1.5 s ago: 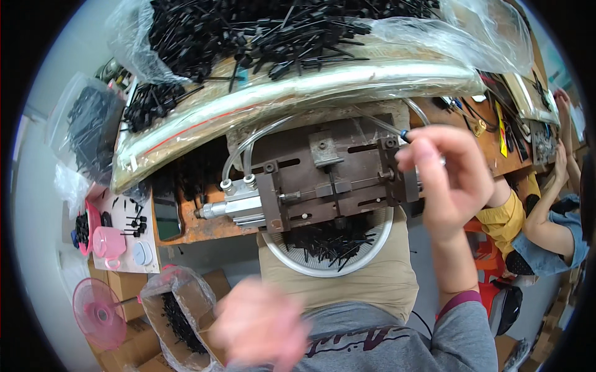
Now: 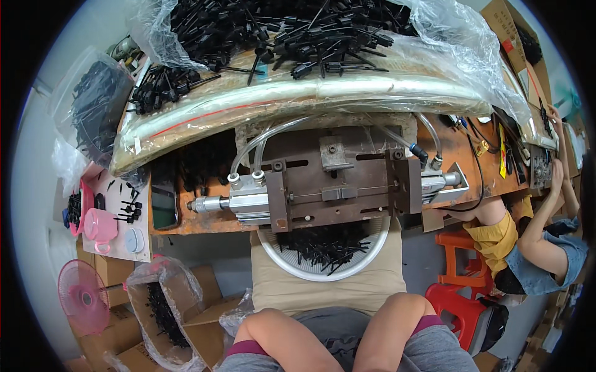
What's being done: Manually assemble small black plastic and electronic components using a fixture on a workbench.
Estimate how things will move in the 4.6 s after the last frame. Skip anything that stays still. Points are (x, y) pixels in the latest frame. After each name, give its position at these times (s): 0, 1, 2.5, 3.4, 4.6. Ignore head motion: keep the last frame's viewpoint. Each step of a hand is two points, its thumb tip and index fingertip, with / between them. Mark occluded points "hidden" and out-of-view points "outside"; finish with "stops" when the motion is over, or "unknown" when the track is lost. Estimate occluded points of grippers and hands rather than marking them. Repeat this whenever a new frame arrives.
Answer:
bunch of black plastic wands: hidden hidden (390, 173) (431, 221) hidden
left hand: outside (312, 362)/(290, 319) (368, 223)/(375, 197) (344, 236)/(345, 222) (346, 249)/(350, 229)
right hand: outside (335, 28)/(308, 7) (372, 169)/(365, 151) (409, 215)/(415, 199) (380, 231)/(400, 211)

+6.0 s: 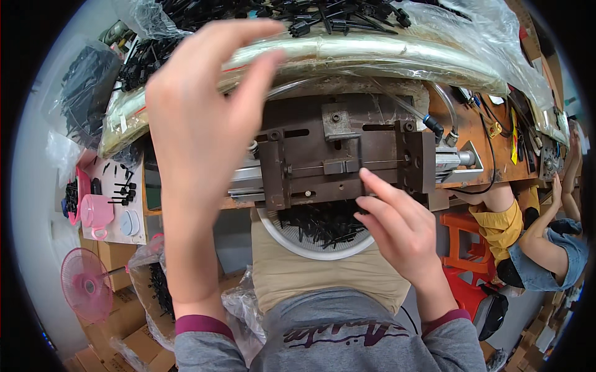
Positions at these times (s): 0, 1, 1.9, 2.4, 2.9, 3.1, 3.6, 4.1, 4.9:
black plastic wand: (361, 172) (344, 172) hidden hidden hidden hidden hidden hidden hidden
black plastic wand: hidden hidden (341, 164) (345, 163) (345, 163) (343, 164) (365, 202) hidden hidden
left hand: (272, 57)/(273, 29) (249, 7)/(248, 2) (346, 221)/(347, 204) (348, 213)/(348, 199) (346, 215)/(347, 201) (346, 221)/(347, 206) (357, 258)/(358, 244) (363, 274)/(366, 247) (352, 222)/(346, 180)
right hand: (364, 217)/(368, 203) (350, 213)/(359, 196) (309, 7)/(300, 1) outside outside outside outside outside outside

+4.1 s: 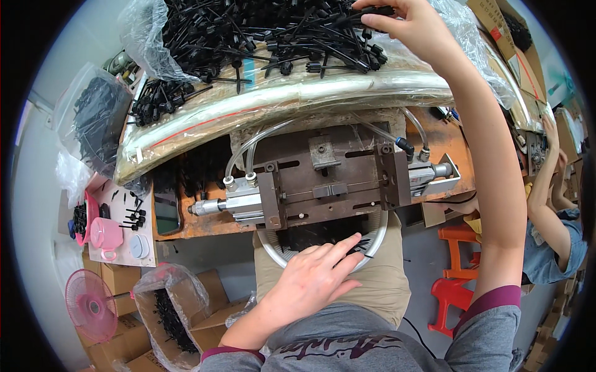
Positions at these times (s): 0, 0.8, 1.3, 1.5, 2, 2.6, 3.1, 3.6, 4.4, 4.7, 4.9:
bunch of black plastic wands: (374, 11) (379, 3) (312, 199) (307, 210) (269, 234) (274, 229) (288, 228) (288, 229) (275, 250) (284, 268) (288, 261)
black plastic wand: hidden hidden hidden (356, 212) (334, 197) (335, 195) hidden hidden hidden hidden hidden
black plastic wand: hidden hidden hidden hidden hidden hidden (321, 252) (333, 256) (338, 207) (333, 195) (330, 191)
left hand: (357, 284)/(357, 259) (339, 235)/(331, 200) (320, 210)/(325, 191) (323, 217)/(327, 206) (278, 239)/(279, 224) (284, 235)/(284, 220) (299, 238)/(301, 223) (305, 239)/(310, 227) (301, 250)/(301, 228) (300, 262)/(304, 237) (304, 255)/(303, 230)
right hand: (367, 19)/(360, 11) (394, 21)/(386, 3) (342, 227)/(345, 201) (359, 237)/(372, 205) (343, 236)/(351, 228) (339, 230)/(351, 228) (348, 285)/(341, 265) (356, 299)/(353, 281) (347, 247)/(349, 232) (343, 233)/(340, 222) (341, 232)/(338, 224)

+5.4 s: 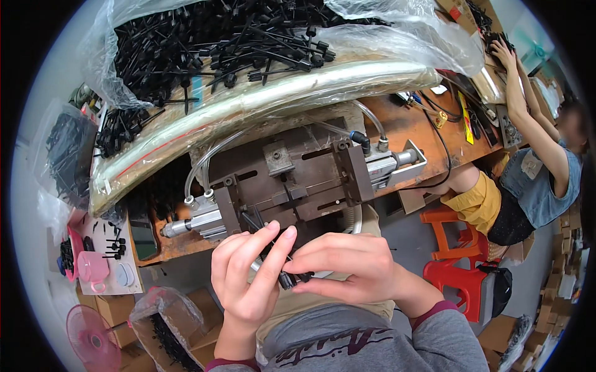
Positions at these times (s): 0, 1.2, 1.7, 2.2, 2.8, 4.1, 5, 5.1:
black plastic wand: hidden (258, 227) (283, 202) (299, 190) (292, 189) hidden hidden hidden
bunch of black plastic wands: hidden hidden hidden (297, 40) (320, 26) outside outside (290, 4)
left hand: (281, 253)/(290, 231) (287, 263)/(276, 240) (299, 245)/(294, 226) (309, 233)/(304, 219) (304, 234)/(300, 221) (332, 279)/(322, 246) (308, 262)/(299, 241) (292, 256)/(276, 231)
right hand: (297, 290)/(291, 264) (306, 234)/(302, 223) (288, 65)/(296, 39) (293, 53)/(298, 34) (303, 15)/(310, 12) (287, 3)/(292, 1) outside outside

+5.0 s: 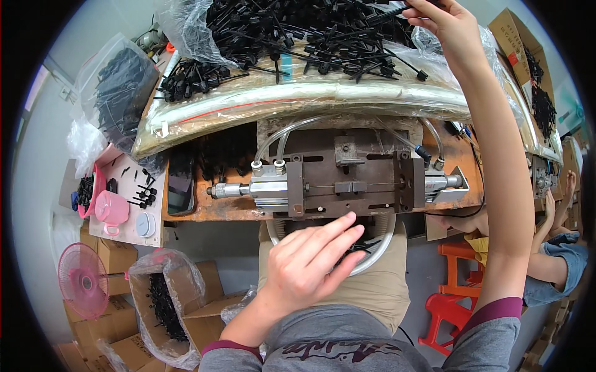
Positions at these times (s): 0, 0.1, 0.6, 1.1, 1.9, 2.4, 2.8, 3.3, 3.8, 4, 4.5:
bunch of black plastic wands: (391, 14) (389, 19) (357, 202) (337, 218) (303, 229) (301, 229) (309, 231) (298, 230) (302, 229) (304, 231) (293, 231)
black plastic wand: hidden hidden hidden hidden hidden hidden (352, 225) (350, 192) (350, 195) hidden hidden
black plastic wand: hidden hidden hidden hidden hidden hidden hidden hidden hidden (336, 236) (350, 192)
left hand: (355, 252)/(356, 229) (345, 242)/(343, 213) (361, 228)/(363, 208) (342, 228)/(357, 230) (307, 223)/(318, 244) (305, 219)/(326, 233) (319, 228)/(336, 235) (300, 223)/(316, 235) (309, 225)/(324, 228) (318, 230)/(333, 232) (298, 225)/(314, 233)
right hand: outside (402, 6)/(401, 5) (360, 204)/(349, 189) (354, 247)/(355, 225) (361, 230)/(360, 221) (355, 248)/(357, 235) (356, 259)/(357, 244) (356, 228)/(355, 217) (346, 259)/(345, 241) (345, 264)/(346, 250) (354, 230)/(355, 218)

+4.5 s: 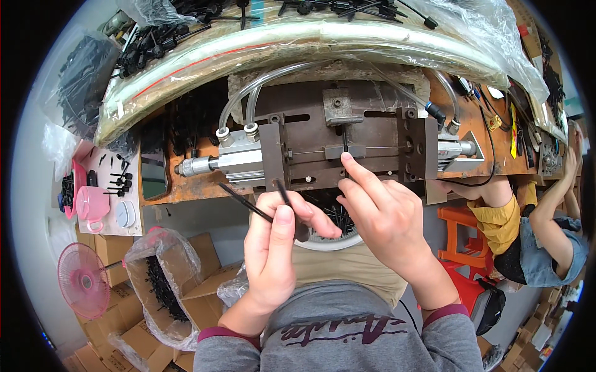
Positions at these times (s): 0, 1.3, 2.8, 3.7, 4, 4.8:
black plastic wand: hidden (288, 200) (345, 148) (348, 156) hidden hidden
bunch of black plastic wands: hidden hidden outside outside (420, 37) (428, 162)
left hand: (280, 206)/(302, 214) (319, 230)/(311, 168) (346, 200)/(347, 185) (348, 218)/(351, 200) (349, 234)/(316, 140) (337, 213)/(348, 195)
right hand: (353, 203)/(353, 189) (351, 202)/(351, 186) (383, 13)/outside outside (421, 54)/(411, 36) (419, 160)/(422, 149)

